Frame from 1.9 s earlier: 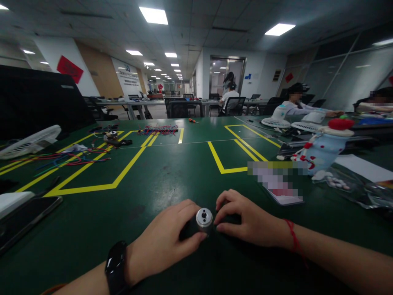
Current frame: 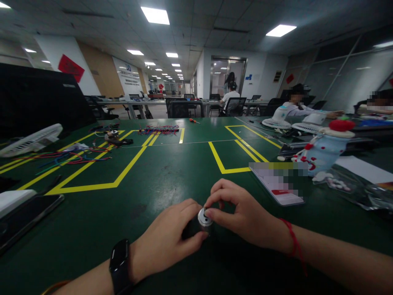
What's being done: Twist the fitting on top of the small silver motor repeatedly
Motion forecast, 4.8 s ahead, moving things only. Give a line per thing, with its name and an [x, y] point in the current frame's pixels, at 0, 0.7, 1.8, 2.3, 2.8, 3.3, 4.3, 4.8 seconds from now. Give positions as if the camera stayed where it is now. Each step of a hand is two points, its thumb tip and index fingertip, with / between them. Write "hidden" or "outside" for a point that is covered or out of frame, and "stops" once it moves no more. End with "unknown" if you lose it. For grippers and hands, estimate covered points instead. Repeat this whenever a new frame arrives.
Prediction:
small metal nut fitting: [205, 209] [206, 213] [206, 213] [219, 226] [205, 211] [205, 213] [217, 218] [220, 225]
right hand: [209, 214]/[207, 211] [227, 183]/[224, 191] [221, 218]/[219, 214] [223, 225]/[221, 218] [209, 216]/[205, 213] [231, 178]/[226, 185] [220, 220]/[218, 217] [234, 180]/[231, 185]

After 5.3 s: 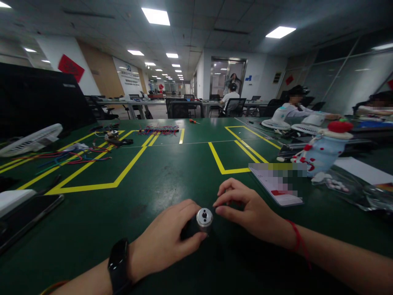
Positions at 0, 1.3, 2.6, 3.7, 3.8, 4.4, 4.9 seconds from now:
small metal nut fitting: [214, 207] [205, 213] [216, 214] [215, 226] [214, 213] [204, 213] [204, 213]
right hand: [217, 213]/[214, 211] [209, 214]/[206, 211] [219, 216]/[217, 214] [220, 229]/[216, 223] [217, 219]/[214, 216] [216, 200]/[213, 198] [224, 188]/[221, 192]

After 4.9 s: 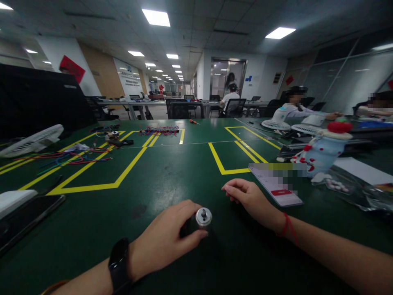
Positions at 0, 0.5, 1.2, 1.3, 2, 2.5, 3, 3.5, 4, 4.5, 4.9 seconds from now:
small metal nut fitting: [204, 213] [203, 211] [219, 227] [219, 227] [203, 212] [204, 213] [204, 213] [213, 206] [220, 224] [215, 217] [213, 226]
right hand: [224, 189]/[222, 192] [208, 213]/[206, 209] [222, 218]/[221, 216] [225, 196]/[226, 200] [205, 215]/[202, 212] [222, 186]/[219, 188] [216, 201]/[215, 203] [216, 211]/[216, 209] [228, 191]/[223, 192] [219, 222]/[217, 220] [218, 228]/[214, 223]

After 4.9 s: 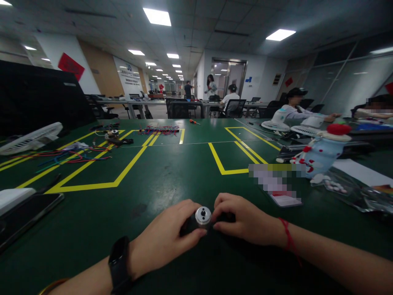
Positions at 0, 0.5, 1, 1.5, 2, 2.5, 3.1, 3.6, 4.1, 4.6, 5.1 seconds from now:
small metal nut fitting: [213, 225] [206, 205] [203, 212] [203, 212] [204, 211] [209, 197] [218, 223] [218, 225] [204, 208] stops
right hand: [218, 228]/[214, 222] [209, 212]/[205, 205] [206, 219]/[203, 215] [207, 215]/[204, 210] [222, 196]/[219, 196] [213, 203]/[210, 201] [224, 209]/[220, 205] [222, 231]/[218, 223] [206, 214]/[203, 209] [225, 186]/[224, 193] [219, 202]/[221, 207]

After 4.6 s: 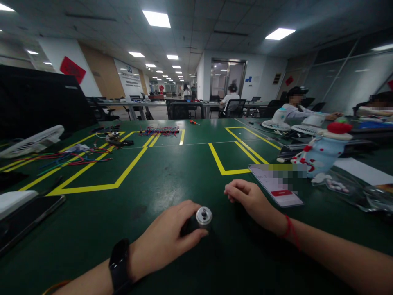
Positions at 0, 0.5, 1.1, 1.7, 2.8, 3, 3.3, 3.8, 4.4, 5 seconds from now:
small metal nut fitting: [204, 211] [204, 211] [214, 202] [221, 224] [203, 210] [205, 212] [204, 210] [204, 212] [204, 212] [214, 197]
right hand: [225, 187]/[224, 194] [219, 203]/[221, 208] [217, 207]/[215, 205] [227, 192]/[227, 194] [206, 217]/[201, 210] [210, 221]/[199, 208] [209, 214]/[201, 208] [219, 210]/[206, 198] [222, 196]/[218, 198] [217, 204]/[215, 203]

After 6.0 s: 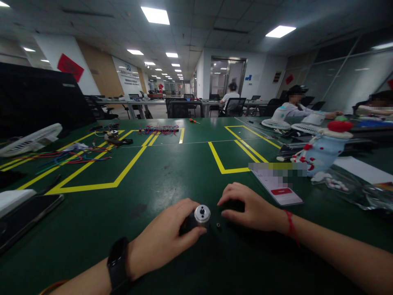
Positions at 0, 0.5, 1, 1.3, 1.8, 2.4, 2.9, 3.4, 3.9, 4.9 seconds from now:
small metal nut fitting: [218, 225] [203, 211] [205, 211] [203, 208] [204, 209] [204, 209] [203, 207] [218, 223] stops
right hand: [224, 216]/[221, 210] [205, 214]/[203, 210] [211, 218]/[200, 206] [205, 210]/[202, 211] [210, 205]/[208, 202] [223, 199]/[222, 201] [207, 208]/[205, 206] [221, 226]/[219, 222] [228, 188]/[224, 189] [226, 183]/[223, 187]

